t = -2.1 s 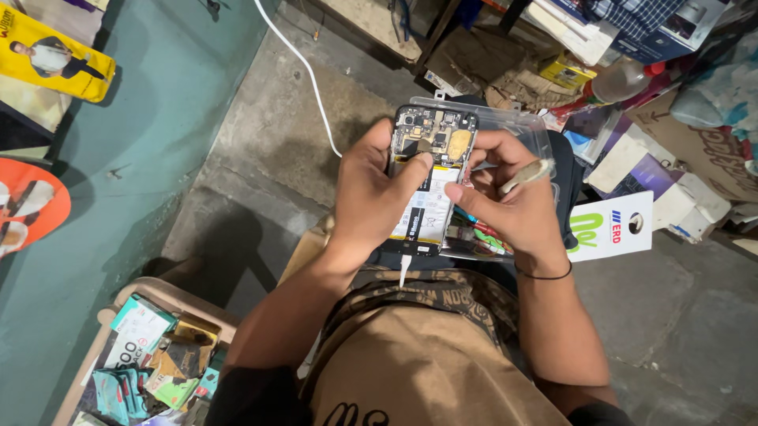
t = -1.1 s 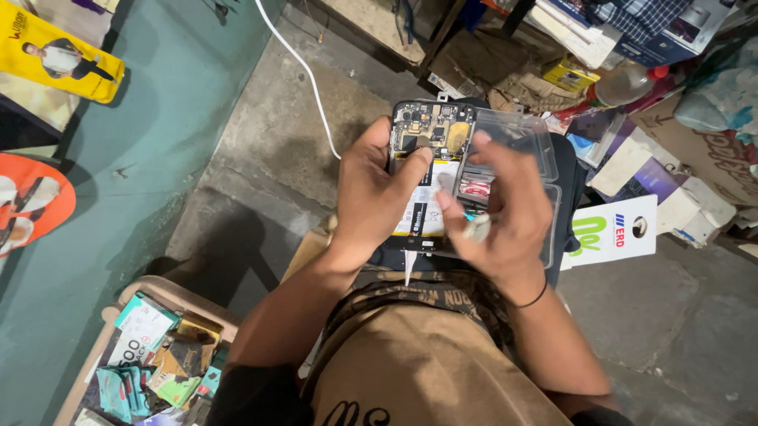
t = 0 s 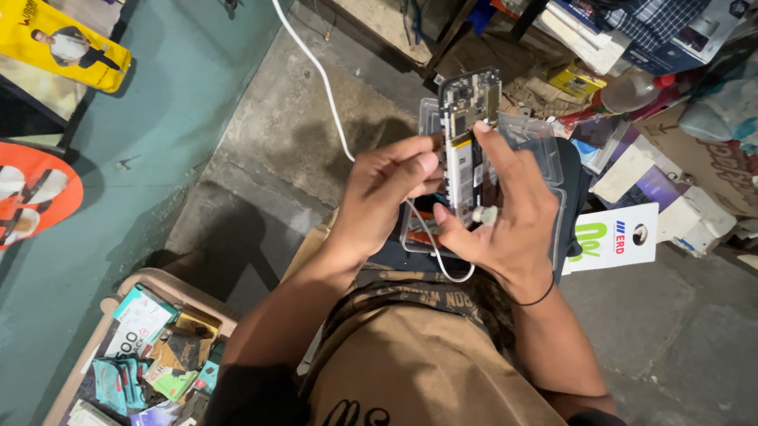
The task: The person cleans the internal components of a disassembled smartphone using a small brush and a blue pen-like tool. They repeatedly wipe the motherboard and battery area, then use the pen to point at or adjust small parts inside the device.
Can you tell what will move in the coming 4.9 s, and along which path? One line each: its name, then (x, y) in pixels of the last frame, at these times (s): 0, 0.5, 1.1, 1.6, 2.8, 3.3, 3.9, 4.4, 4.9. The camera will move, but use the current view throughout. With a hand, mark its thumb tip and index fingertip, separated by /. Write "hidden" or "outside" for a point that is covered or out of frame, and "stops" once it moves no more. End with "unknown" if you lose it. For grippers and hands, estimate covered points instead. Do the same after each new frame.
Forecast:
disassembled smartphone: (470, 148) (477, 145) (435, 121) (416, 101) (408, 108) (408, 111) (411, 110) (415, 109) (418, 109)
small white brush: (484, 215) (494, 217) (431, 184) (406, 153) (395, 164) (396, 165) (398, 162) stops
white charging cable: (346, 149) (342, 144) (323, 110) (332, 69) (346, 76) (351, 69) (347, 49) (343, 48) (342, 45)
left hand: (428, 161)/(444, 139) (443, 174)/(452, 166) (399, 139)/(407, 133) (390, 108)/(397, 110) (377, 127)/(387, 128) (381, 130)/(387, 132) (383, 126)/(392, 127) (389, 124)/(397, 124) (391, 123)/(397, 126)
right hand: (436, 203)/(487, 125) (443, 208)/(493, 127) (404, 193)/(440, 103) (390, 166)/(414, 84) (371, 178)/(405, 96) (373, 181)/(406, 99) (378, 177)/(408, 98) (383, 178)/(413, 95) (384, 178)/(414, 94)

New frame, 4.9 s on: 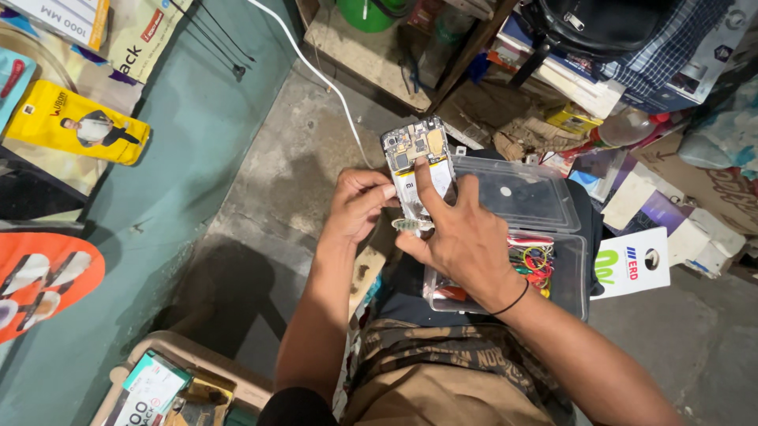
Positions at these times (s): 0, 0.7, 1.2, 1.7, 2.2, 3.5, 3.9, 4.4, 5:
disassembled smartphone: (422, 173) (423, 173) (426, 173) (427, 169) (428, 169) (456, 163) (512, 171) (482, 185) (469, 201)
small white brush: (412, 225) (413, 226) (416, 227) (418, 224) (418, 223) (480, 197) (563, 176) (534, 190) (511, 196)
white charging cable: (354, 133) (356, 134) (358, 134) (358, 133) (360, 134) (363, 155) (371, 161) (375, 158) (362, 171)
left hand: (395, 186)/(401, 187) (396, 187)/(402, 188) (399, 187)/(405, 188) (400, 185)/(406, 187) (402, 184)/(408, 185) (398, 181)/(418, 166) (360, 195)/(392, 188) (394, 203)/(407, 192) (465, 204)/(471, 180)
right hand: (394, 242)/(419, 163) (394, 244)/(420, 165) (397, 244)/(422, 165) (398, 241)/(425, 163) (398, 240)/(425, 162) (446, 210)/(475, 145) (568, 193)/(493, 166) (518, 213)/(488, 160) (501, 224)/(462, 182)

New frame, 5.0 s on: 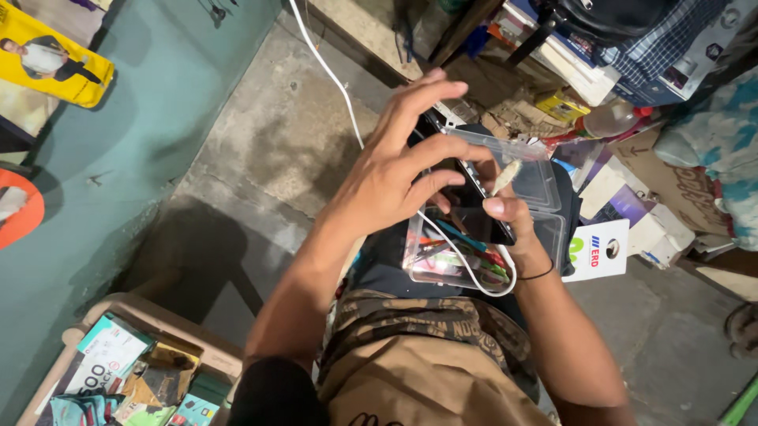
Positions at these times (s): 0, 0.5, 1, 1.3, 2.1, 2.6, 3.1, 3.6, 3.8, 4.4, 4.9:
disassembled smartphone: (464, 178) (466, 185) (461, 190) (458, 192) (462, 196) (459, 197) (456, 195) stops
small white brush: (506, 176) (501, 176) (497, 178) (495, 179) (496, 177) (493, 177) (490, 175) stops
left hand: (461, 180)/(472, 155) (455, 172)/(468, 160) (453, 178)/(459, 169) (449, 181)/(455, 168) (454, 181)/(460, 172) (450, 182)/(459, 176) (447, 177)/(452, 168) (445, 178)/(449, 169) (443, 177)/(447, 165) stops
right hand: (494, 204)/(456, 158) (492, 203)/(457, 166) (487, 205)/(455, 169) (483, 207)/(452, 171) (486, 202)/(441, 160) (487, 201)/(440, 164) stops

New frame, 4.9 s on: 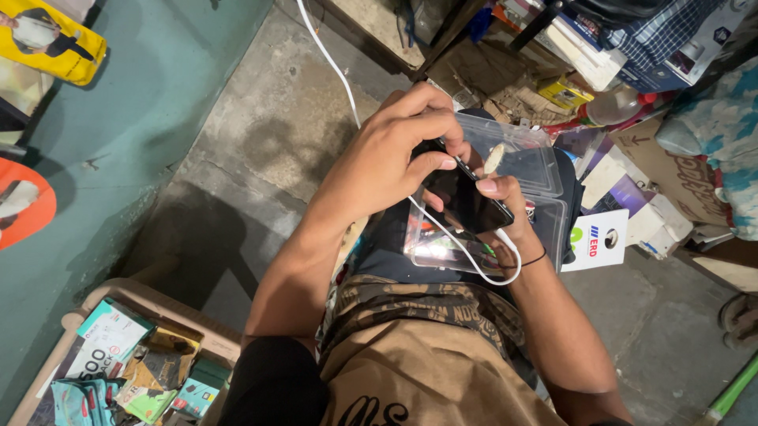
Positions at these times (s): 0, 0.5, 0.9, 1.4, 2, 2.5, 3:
disassembled smartphone: (459, 179) (459, 179) (460, 179) (477, 179) (463, 135) (458, 145) (476, 173)
small white brush: (494, 159) (494, 159) (493, 159) (521, 180) (464, 185) (451, 194) (501, 230)
white charging cable: (355, 121) (355, 121) (355, 120) (370, 117) (403, 91) stops
left hand: (447, 160)/(451, 146) (448, 162)/(451, 146) (450, 162)/(450, 146) (464, 179)/(467, 155) (455, 159)/(456, 114) (452, 158)/(460, 118) (482, 153)/(492, 146)
right hand: (488, 184)/(441, 154) (484, 183)/(442, 153) (485, 185)/(442, 155) (485, 212)/(470, 144) (428, 194)/(474, 115) (429, 209)/(473, 125) (481, 230)/(535, 156)

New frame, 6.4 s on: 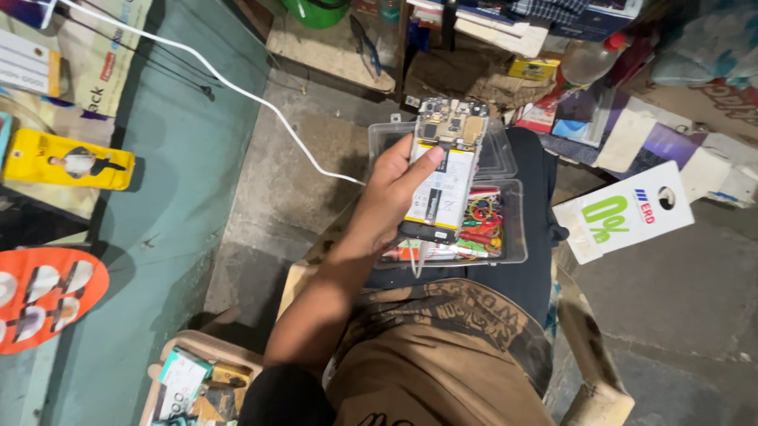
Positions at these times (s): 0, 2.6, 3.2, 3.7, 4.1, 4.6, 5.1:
small white brush: hidden hidden (512, 162) (499, 146) (490, 144) (485, 140) (495, 141)
left hand: (439, 151)/(455, 138) (442, 153)/(459, 137) (441, 155)/(452, 141) (435, 153)/(445, 141) (429, 151)/(441, 145) (431, 148)/(443, 144) (434, 153)/(448, 146)

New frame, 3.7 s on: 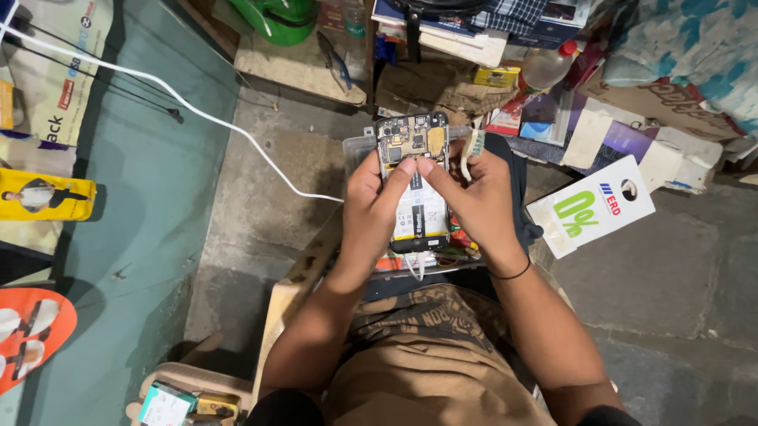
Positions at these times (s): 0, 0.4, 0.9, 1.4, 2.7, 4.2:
disassembled smartphone: (416, 181) (411, 184) (411, 184) (415, 187) (413, 197) (422, 206)
small white brush: (471, 151) (462, 151) (458, 147) (466, 148) (464, 159) (486, 131)
left hand: (410, 163)/(420, 151) (405, 161)/(416, 154) (406, 158)/(418, 153) (410, 163)/(423, 155) (411, 172)/(421, 168) (423, 184)/(427, 176)
right hand: (424, 166)/(438, 170) (423, 160)/(420, 155) (424, 160)/(418, 153) (438, 157)/(424, 158) (432, 176)/(423, 173) (432, 166)/(429, 156)

